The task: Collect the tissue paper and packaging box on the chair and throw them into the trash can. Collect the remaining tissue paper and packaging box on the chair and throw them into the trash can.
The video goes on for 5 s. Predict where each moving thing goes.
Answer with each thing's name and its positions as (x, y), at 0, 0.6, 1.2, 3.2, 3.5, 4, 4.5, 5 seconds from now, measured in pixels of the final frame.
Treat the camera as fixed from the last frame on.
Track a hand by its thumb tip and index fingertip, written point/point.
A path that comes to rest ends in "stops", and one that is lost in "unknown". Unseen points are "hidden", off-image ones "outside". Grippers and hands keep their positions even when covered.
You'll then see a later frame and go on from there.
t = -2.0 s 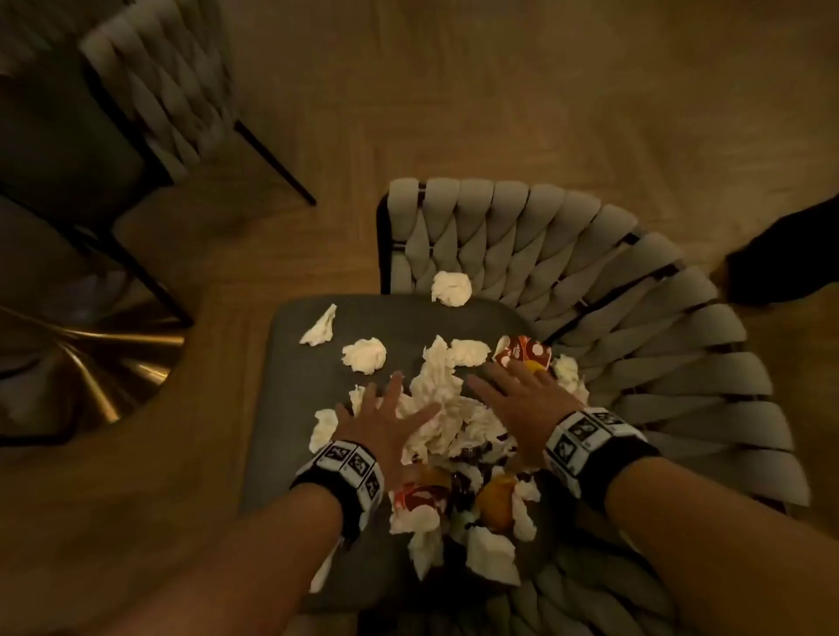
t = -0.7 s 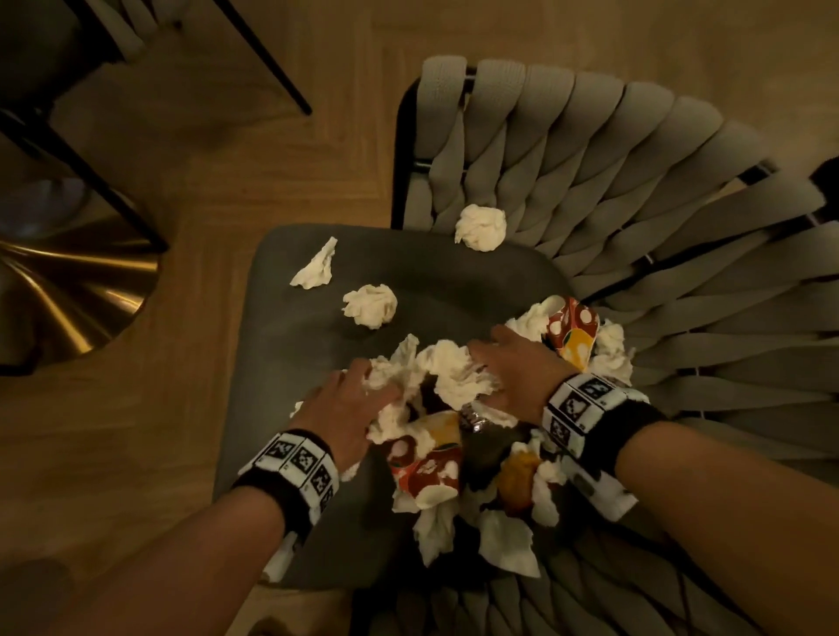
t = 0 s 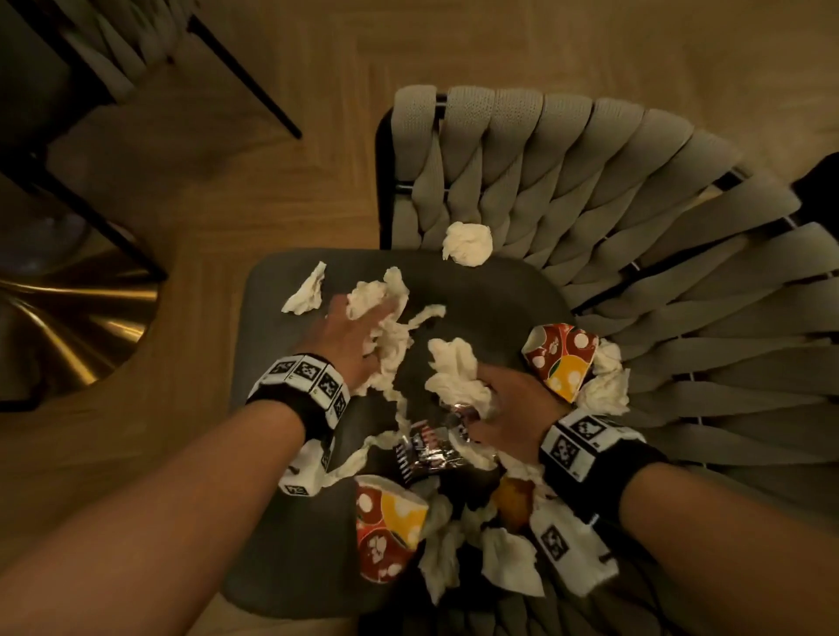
bunch of crumpled white tissues: (385, 334) (383, 348) (359, 362) hidden outside hidden hidden hidden
bunch of white tissues with striped snack wrapper: (456, 380) (470, 403) (440, 421) hidden hidden outside outside hidden
left hand: (373, 357)/(392, 301) (369, 352)/(377, 315) (344, 380)/(353, 334) unknown
right hand: (454, 430)/(447, 376) (499, 438)/(471, 366) (471, 429)/(450, 389) unknown

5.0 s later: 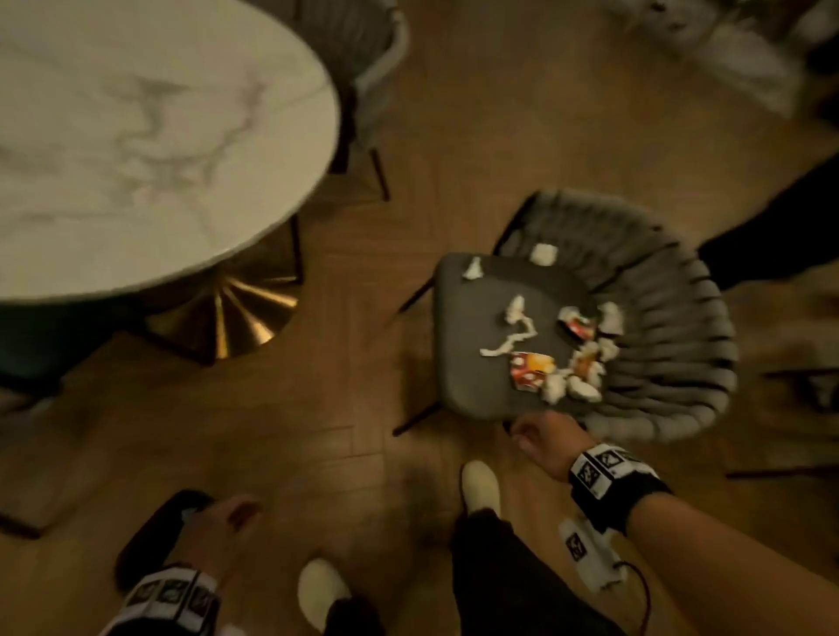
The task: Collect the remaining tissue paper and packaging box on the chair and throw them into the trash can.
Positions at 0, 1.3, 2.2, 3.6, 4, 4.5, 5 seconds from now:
red and yellow paper cup: (530, 370) (548, 353) (530, 302) hidden (553, 359) (550, 371) (547, 382)
crushed red and yellow paper cup: (577, 324) (581, 316) (596, 329) (549, 281) (549, 282) (567, 285) (620, 333)
left hand: (261, 516)/(268, 509) (550, 355)/(538, 345) (535, 301)/(533, 286) (555, 347)/(557, 345) (556, 360)/(563, 350) (549, 393)/(541, 392) (549, 389)/(554, 372)
right hand: (515, 441)/(510, 438) (591, 307)/(595, 305) (597, 323)/(604, 318) (545, 289)/(531, 253) (549, 290)/(533, 258) (560, 290)/(547, 274) (608, 346)/(609, 331)

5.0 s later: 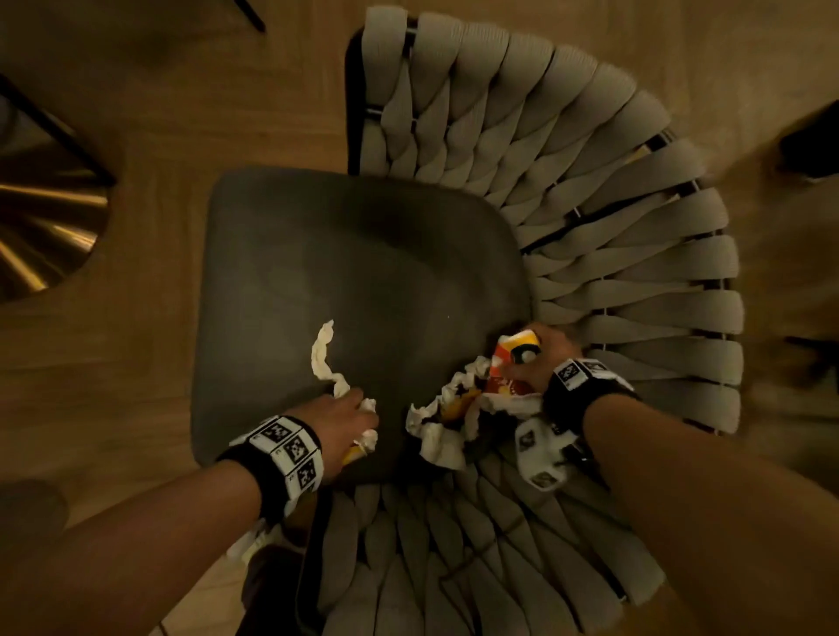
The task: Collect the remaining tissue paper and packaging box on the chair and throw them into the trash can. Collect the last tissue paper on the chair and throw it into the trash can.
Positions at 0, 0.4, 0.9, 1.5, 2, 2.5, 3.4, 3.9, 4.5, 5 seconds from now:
red and yellow paper cup: (354, 450) (337, 443) (297, 439) outside outside outside outside outside hidden hidden
crushed red and yellow paper cup: (514, 363) (476, 378) (533, 405) hidden hidden outside outside outside hidden hidden
left hand: (350, 467)/(376, 427) (342, 447)/(365, 409) (305, 451)/(326, 392) outside outside outside outside outside unknown
right hand: (498, 373)/(519, 335) (464, 372)/(492, 356) (505, 376)/(523, 355) outside outside outside outside outside unknown

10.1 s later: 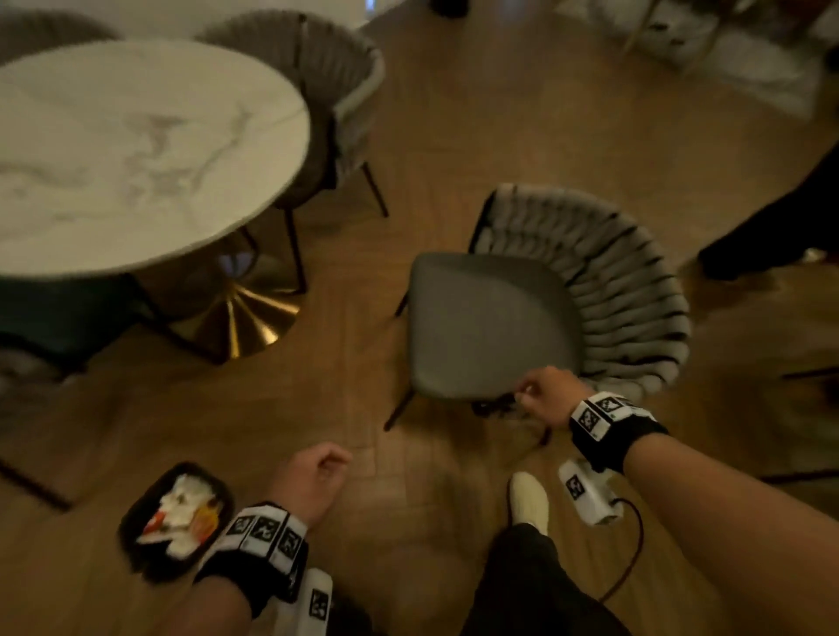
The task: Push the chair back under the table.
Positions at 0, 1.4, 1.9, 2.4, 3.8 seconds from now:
gray chair with woven backrest: (531, 315) (532, 328) (554, 318) (523, 330) (308, 309)
left hand: (347, 469)/(358, 465) (607, 440)/(598, 418) (672, 375)/(609, 383) (630, 396)/(571, 406) (363, 392)/(329, 413)
right hand: (518, 398)/(518, 396) (652, 387)/(620, 376) (664, 330)/(616, 322) (639, 356)/(607, 341) (408, 349)/(407, 333)

